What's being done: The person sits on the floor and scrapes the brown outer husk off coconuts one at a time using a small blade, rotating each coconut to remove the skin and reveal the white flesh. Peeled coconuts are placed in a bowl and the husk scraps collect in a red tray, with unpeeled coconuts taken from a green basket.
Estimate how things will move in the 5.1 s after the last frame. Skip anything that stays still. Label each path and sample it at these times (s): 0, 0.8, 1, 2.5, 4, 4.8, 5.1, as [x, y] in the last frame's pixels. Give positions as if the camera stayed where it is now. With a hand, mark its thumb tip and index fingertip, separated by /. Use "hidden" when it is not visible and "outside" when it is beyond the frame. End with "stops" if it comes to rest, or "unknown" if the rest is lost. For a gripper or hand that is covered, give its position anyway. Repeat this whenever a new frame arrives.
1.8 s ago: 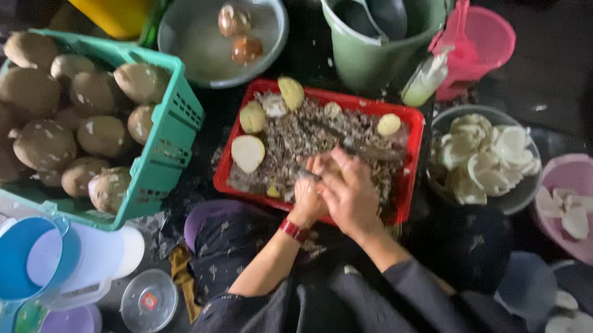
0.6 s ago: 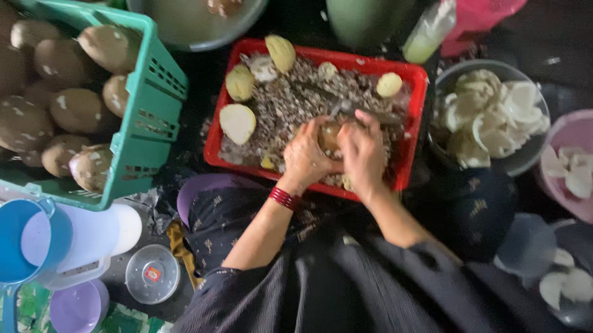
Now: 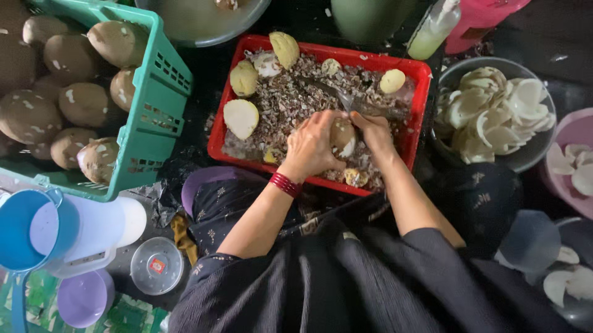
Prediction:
small dark-handled peeling blade: [348, 106] [347, 104] [326, 116] [352, 114] [347, 113] [332, 115] [320, 127]
left hand: [342, 168]/[339, 117] [345, 165]/[333, 116] [344, 166]/[325, 113] [340, 168]/[341, 117] [345, 173]/[336, 117] [348, 161]/[332, 119] [347, 150]/[340, 117]
right hand: [354, 113]/[344, 115] [346, 118]/[339, 118] [341, 126]/[340, 120] [355, 115]/[346, 116] [355, 114]/[344, 119] [339, 127]/[335, 121] [337, 147]/[336, 133]

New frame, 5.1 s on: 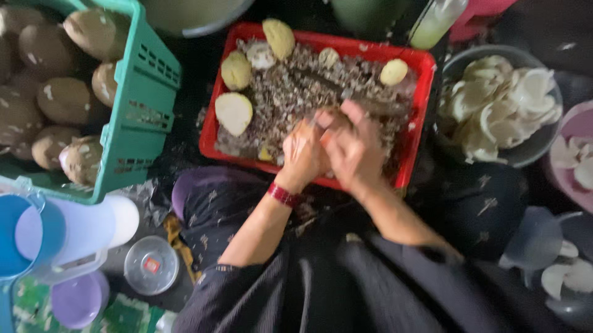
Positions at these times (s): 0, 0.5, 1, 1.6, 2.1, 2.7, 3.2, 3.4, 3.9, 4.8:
small dark-handled peeling blade: [317, 118] [308, 133] [337, 108] [345, 101] [345, 108] [334, 100] [323, 130] [339, 97] [339, 99] [338, 102]
left hand: [346, 142]/[339, 107] [345, 149]/[335, 104] [349, 159]/[329, 112] [349, 166]/[334, 104] [344, 164]/[325, 114] [343, 161]/[330, 112] [348, 152]/[328, 107] [345, 163]/[331, 115] [344, 147]/[333, 105] [343, 166]/[326, 116]
right hand: [335, 139]/[334, 124] [336, 135]/[340, 130] [344, 115]/[341, 106] [350, 113]/[341, 110] [343, 120]/[341, 119] [340, 126]/[336, 119] [342, 124]/[350, 107] [347, 112]/[338, 112] [328, 131]/[330, 119] [347, 114]/[341, 113]

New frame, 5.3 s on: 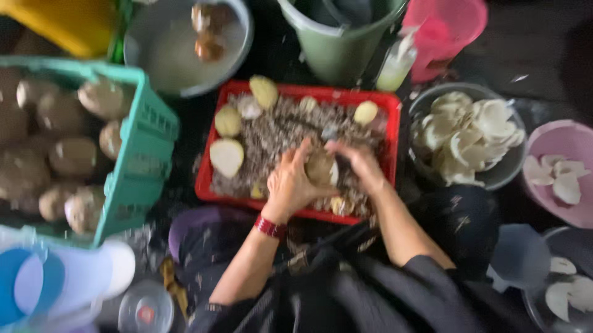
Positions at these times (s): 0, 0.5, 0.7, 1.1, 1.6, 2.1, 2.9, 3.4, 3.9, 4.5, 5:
small dark-handled peeling blade: [329, 137] [314, 141] [324, 138] [319, 139] [326, 143] [323, 138] [320, 134] [318, 132] [323, 138] [307, 159] [303, 162]
left hand: [335, 194]/[308, 142] [332, 194]/[311, 151] [328, 193]/[314, 152] [329, 194]/[311, 150] [328, 189]/[309, 149] [328, 194]/[317, 147] [325, 179]/[313, 145] [329, 190]/[316, 148] [329, 195]/[314, 151] [333, 177]/[322, 142] [331, 183]/[317, 151]
right hand: [333, 150]/[326, 153] [322, 156]/[322, 152] [323, 151]/[318, 152] [327, 158]/[322, 157] [324, 153]/[320, 144] [322, 146]/[317, 146] [323, 161]/[318, 155] [323, 146]/[315, 147] [324, 138]/[314, 142] [320, 167]/[325, 164] [319, 164]/[321, 155]

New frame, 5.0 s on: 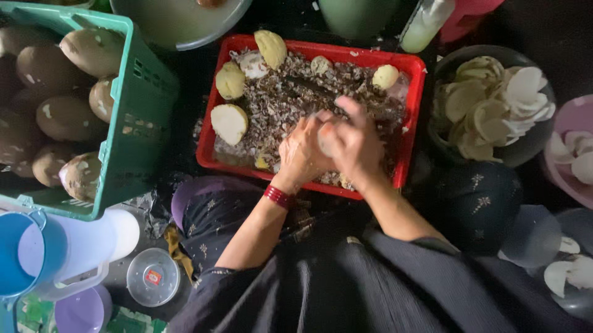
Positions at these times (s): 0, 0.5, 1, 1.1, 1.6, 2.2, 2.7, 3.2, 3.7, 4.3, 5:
small dark-handled peeling blade: [314, 129] [310, 132] [337, 104] [345, 109] [360, 100] [325, 119] [355, 97] [315, 125] [338, 102] [324, 107] [356, 95]
left hand: [343, 154]/[329, 118] [342, 147]/[345, 116] [339, 160]/[329, 114] [342, 159]/[329, 112] [347, 162]/[335, 114] [345, 152]/[321, 123] [338, 162]/[324, 117] [343, 143]/[330, 106] [341, 159]/[330, 120] [340, 156]/[329, 117] [329, 153]/[330, 113]
right hand: [331, 132]/[333, 122] [329, 136]/[329, 120] [339, 117]/[334, 111] [339, 115]/[341, 112] [365, 105]/[356, 106] [329, 129]/[330, 114] [348, 111]/[343, 109] [330, 130]/[332, 114] [340, 120]/[337, 120] [330, 123]/[327, 122] [356, 109]/[348, 106]

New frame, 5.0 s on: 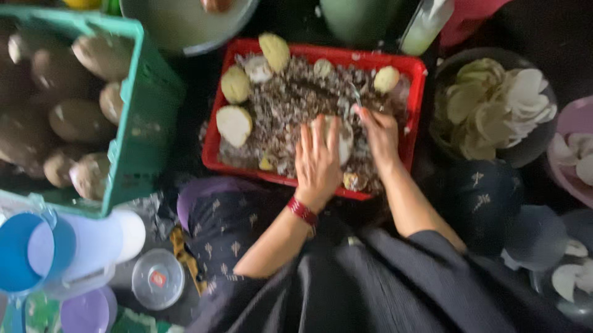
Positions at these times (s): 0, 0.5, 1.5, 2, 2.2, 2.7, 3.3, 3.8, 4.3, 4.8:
partly peeled coconut: [339, 143] [332, 138] [328, 144] [328, 142] [326, 143] [326, 143] [337, 142] [329, 143] [331, 140] [330, 145]
small dark-handled peeling blade: [358, 98] [336, 107] [350, 103] [349, 111] [322, 125] [331, 117] [340, 111] [329, 110] [319, 126] [313, 115]
left hand: [331, 155]/[332, 115] [349, 157]/[327, 116] [355, 164]/[302, 122] [349, 159]/[322, 119] [342, 153]/[319, 116] [348, 158]/[325, 122] [347, 166]/[330, 120] [342, 164]/[322, 121] [351, 157]/[331, 117] [340, 164]/[319, 125]
right hand: [358, 112]/[350, 109] [340, 122]/[336, 115] [360, 110]/[351, 105] [349, 115]/[338, 120] [335, 132]/[336, 135] [333, 124]/[336, 130] [346, 115]/[337, 121] [329, 116]/[329, 119] [332, 127]/[335, 123] [325, 122]/[329, 122]

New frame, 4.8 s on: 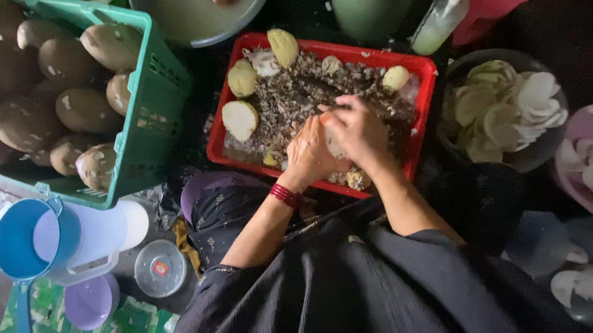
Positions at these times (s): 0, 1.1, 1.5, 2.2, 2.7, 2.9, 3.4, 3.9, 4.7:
small dark-handled peeling blade: [320, 112] [337, 110] [347, 111] [322, 124] [348, 105] [342, 113] [352, 107] [322, 123] [342, 107]
left hand: [345, 163]/[326, 123] [351, 166]/[337, 118] [351, 167]/[343, 121] [352, 161]/[325, 118] [356, 160]/[325, 111] [352, 157]/[334, 117] [352, 167]/[330, 120] [349, 165]/[332, 119] [351, 156]/[336, 116]
right hand: [331, 120]/[335, 120] [343, 117]/[337, 120] [357, 123]/[350, 127] [339, 124]/[337, 111] [353, 123]/[347, 120] [344, 120]/[338, 124] [353, 117]/[343, 116] [339, 131]/[341, 123] [342, 118]/[334, 119]

